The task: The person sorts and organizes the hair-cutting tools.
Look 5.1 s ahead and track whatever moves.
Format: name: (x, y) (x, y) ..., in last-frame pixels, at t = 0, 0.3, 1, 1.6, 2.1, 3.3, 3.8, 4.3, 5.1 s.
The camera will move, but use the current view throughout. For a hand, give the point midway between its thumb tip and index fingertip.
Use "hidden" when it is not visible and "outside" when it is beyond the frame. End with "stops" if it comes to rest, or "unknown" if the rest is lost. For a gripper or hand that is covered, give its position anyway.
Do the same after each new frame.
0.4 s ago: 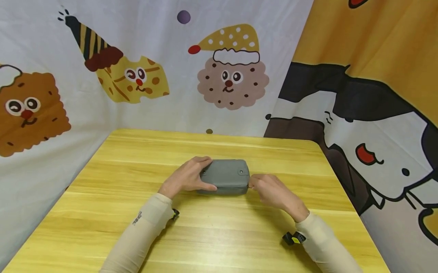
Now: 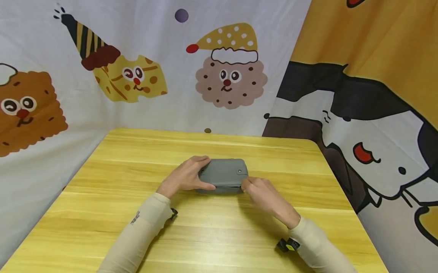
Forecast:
right hand: (249, 192) (244, 194) (226, 194) (224, 195) (226, 183) (231, 173) stops

